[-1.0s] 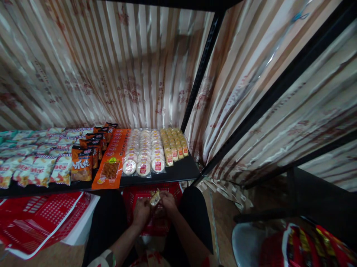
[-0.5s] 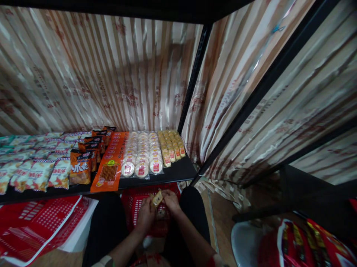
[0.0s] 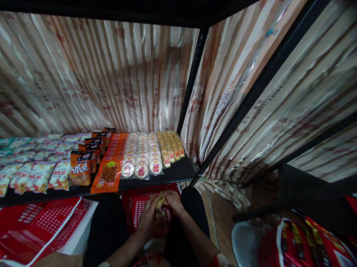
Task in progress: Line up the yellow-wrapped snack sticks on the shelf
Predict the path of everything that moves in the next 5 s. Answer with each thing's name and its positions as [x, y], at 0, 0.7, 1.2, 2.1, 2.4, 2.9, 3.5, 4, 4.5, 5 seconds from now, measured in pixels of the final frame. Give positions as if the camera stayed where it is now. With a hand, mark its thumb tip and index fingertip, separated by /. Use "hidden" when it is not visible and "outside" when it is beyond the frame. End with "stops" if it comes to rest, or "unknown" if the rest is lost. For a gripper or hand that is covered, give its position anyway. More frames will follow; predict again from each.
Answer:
yellow-wrapped snack stick: [160, 202] [161, 200] [162, 200] [166, 199] [168, 193] [172, 183] [176, 181] [178, 175] [178, 167] [177, 161]
left hand: [159, 214]/[158, 199] [157, 198]/[159, 195] [156, 196]/[157, 193] [166, 206]/[166, 204] [167, 200]/[168, 199] [173, 191]/[172, 189] [173, 190]/[176, 188] [172, 184]/[175, 178] [176, 177]/[175, 170] [174, 175]/[170, 168]
right hand: [163, 194]/[163, 195] [163, 193]/[163, 198] [165, 190]/[167, 197] [167, 190]/[165, 188] [170, 184]/[167, 180] [174, 185]/[173, 183] [175, 185]/[175, 182] [177, 179]/[178, 174] [177, 170]/[181, 163] [176, 165]/[180, 160]

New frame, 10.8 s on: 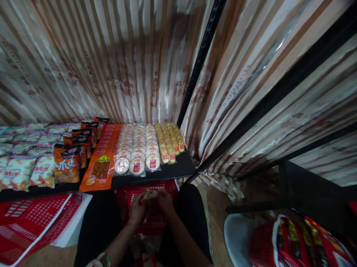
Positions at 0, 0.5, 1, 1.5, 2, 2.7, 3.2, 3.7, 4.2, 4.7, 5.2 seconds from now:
yellow-wrapped snack stick: [150, 195] [155, 193] [160, 192] [163, 191] [165, 192] [167, 189] [168, 186] [171, 182] [177, 175] [183, 165] [184, 158]
left hand: [144, 200]/[146, 194] [146, 201]/[148, 190] [151, 201]/[156, 189] [158, 197]/[159, 189] [162, 196]/[162, 192] [161, 190]/[159, 187] [162, 185]/[160, 179] [167, 180]/[166, 174] [174, 172]/[174, 168] [180, 167]/[180, 162] [178, 168]/[178, 160]
right hand: [156, 191]/[155, 192] [161, 191]/[161, 189] [167, 191]/[166, 188] [171, 187]/[170, 187] [171, 182]/[169, 185] [174, 182]/[173, 188] [177, 186]/[175, 183] [178, 187]/[176, 178] [178, 182]/[178, 173] [184, 171]/[185, 166] [184, 162]/[185, 157]

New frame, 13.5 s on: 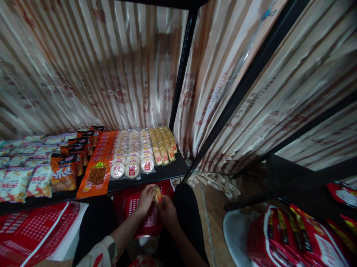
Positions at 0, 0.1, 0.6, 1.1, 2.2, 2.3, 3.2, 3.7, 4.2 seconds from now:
yellow-wrapped snack stick: [157, 195] [159, 193] [163, 188] [169, 180] [178, 165] [178, 163] [180, 152] stops
left hand: [157, 190]/[156, 186] [158, 191]/[157, 185] [163, 186]/[160, 181] [168, 182]/[167, 176] [174, 168]/[175, 164] [174, 167]/[175, 162] [176, 160]/[175, 157] [176, 160]/[175, 158] unknown
right hand: [158, 202]/[159, 198] [159, 201]/[160, 196] [163, 196]/[164, 190] [169, 188]/[171, 183] [178, 170]/[181, 164] [178, 168]/[181, 162] [180, 156]/[184, 151] [179, 154]/[180, 152] [178, 156]/[178, 153]

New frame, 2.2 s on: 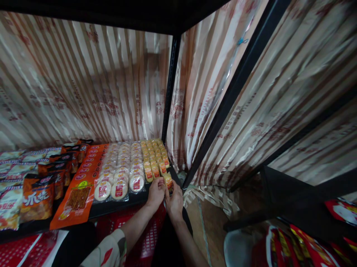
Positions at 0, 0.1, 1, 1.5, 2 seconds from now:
yellow-wrapped snack stick: [168, 182] [169, 180] [171, 167] stops
left hand: [164, 186]/[166, 181] [164, 185]/[166, 179] [167, 176]/[166, 173] [166, 177]/[166, 173] unknown
right hand: [168, 188]/[171, 180] [169, 186]/[172, 178] [171, 171]/[175, 166] [170, 169]/[172, 166] [169, 171]/[169, 167]

